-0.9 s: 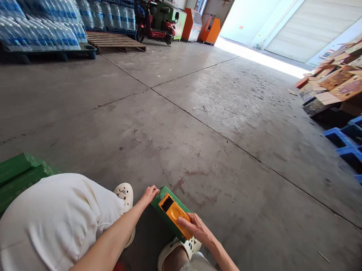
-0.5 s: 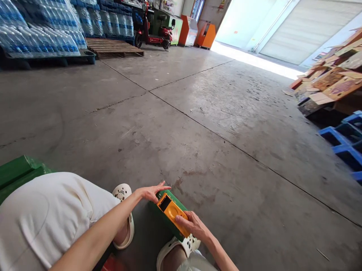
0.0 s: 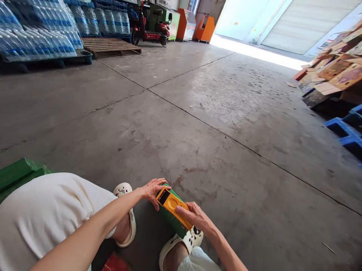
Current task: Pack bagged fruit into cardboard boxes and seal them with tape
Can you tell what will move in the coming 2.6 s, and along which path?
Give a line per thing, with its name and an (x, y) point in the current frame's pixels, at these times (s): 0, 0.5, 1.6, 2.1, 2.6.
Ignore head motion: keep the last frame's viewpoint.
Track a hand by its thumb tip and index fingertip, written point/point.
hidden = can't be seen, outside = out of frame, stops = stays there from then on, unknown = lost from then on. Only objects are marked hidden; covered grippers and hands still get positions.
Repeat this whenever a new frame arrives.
yellow handheld tool with dark screen: (175, 208) (181, 214) hidden (193, 229) (194, 232)
left hand: (159, 213)/(170, 189) (161, 208)/(169, 190) (156, 219)/(171, 193) (158, 219)/(173, 193) (169, 232)/(182, 199)
right hand: (175, 207)/(180, 217) (182, 212)/(185, 225) unknown

